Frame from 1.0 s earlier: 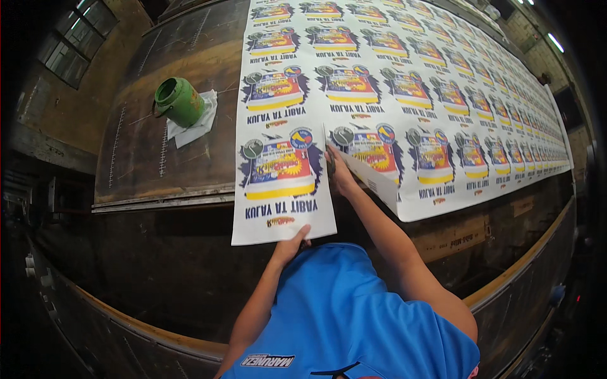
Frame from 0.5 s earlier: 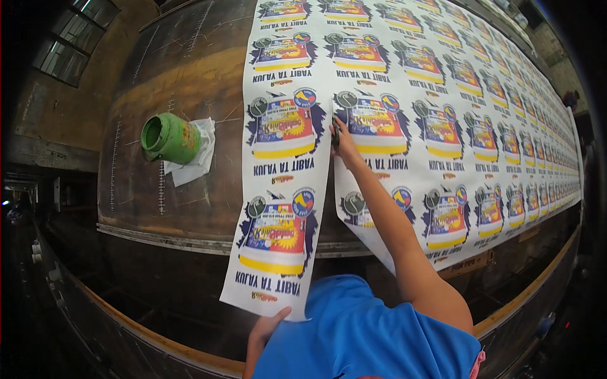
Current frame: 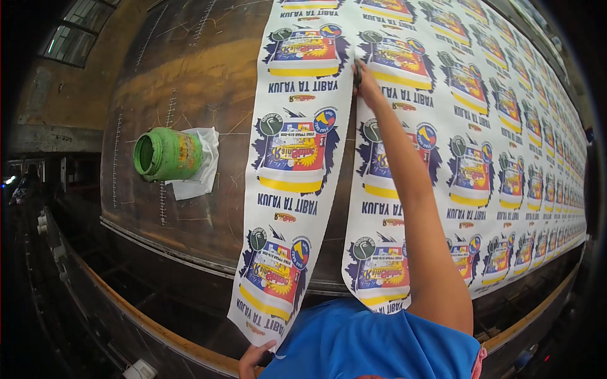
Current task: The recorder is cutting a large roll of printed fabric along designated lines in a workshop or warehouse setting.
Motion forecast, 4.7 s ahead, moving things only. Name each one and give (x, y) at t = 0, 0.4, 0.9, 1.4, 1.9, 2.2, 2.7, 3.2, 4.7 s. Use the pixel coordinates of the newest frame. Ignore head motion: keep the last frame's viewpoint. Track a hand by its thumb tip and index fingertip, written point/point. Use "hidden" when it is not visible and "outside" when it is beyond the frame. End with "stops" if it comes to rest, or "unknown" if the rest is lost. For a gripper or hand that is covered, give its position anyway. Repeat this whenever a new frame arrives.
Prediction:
black-handled scissors: (357, 72) (356, 38) (413, 173) (425, 311) (401, 339) (402, 343) (427, 280) (445, 187) (482, 265)
large white printed fabric sheet: (417, 137) (419, 132) (422, 146) (466, 183) (467, 196) (467, 201) (476, 208) (485, 190) (490, 185)
left hand: (274, 343)/(271, 331) (280, 344)/(271, 332) (285, 331)/(286, 336) (358, 319)/(360, 300) (375, 310)/(377, 304) (374, 313)/(377, 307) (372, 322)/(374, 316) (363, 343)/(362, 340) (388, 329)/(389, 330)
right hand: (356, 65)/(353, 61) (352, 32)/(351, 28) (413, 172)/(415, 157) (421, 316)/(428, 299) (403, 344)/(394, 335) (401, 348)/(397, 334) (426, 283)/(423, 267) (448, 179)/(445, 164) (483, 265)/(485, 251)

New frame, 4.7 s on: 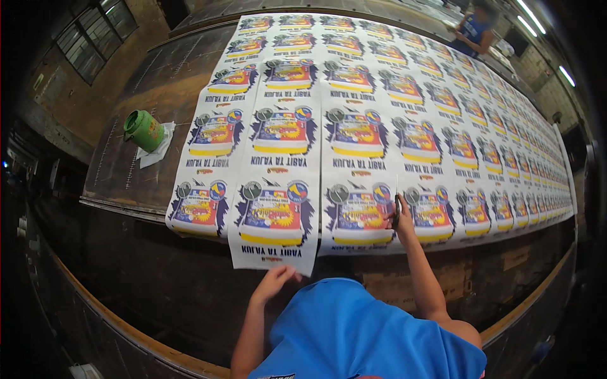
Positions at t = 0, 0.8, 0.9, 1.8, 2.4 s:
black-handled scissors: (396, 208) (408, 303) (410, 306) (405, 308) (400, 308)
large white printed fabric sheet: (365, 128) (365, 128) (416, 156) (416, 159) (419, 174)
left hand: (292, 270)/(298, 277) (332, 242)/(337, 240) (338, 249)/(342, 247) (333, 241)/(331, 239) (362, 261)/(368, 256)
right hand: (394, 205)/(396, 195) (410, 307)/(403, 303) (411, 307)/(403, 305) (406, 307)/(398, 306) (405, 306)/(394, 305)

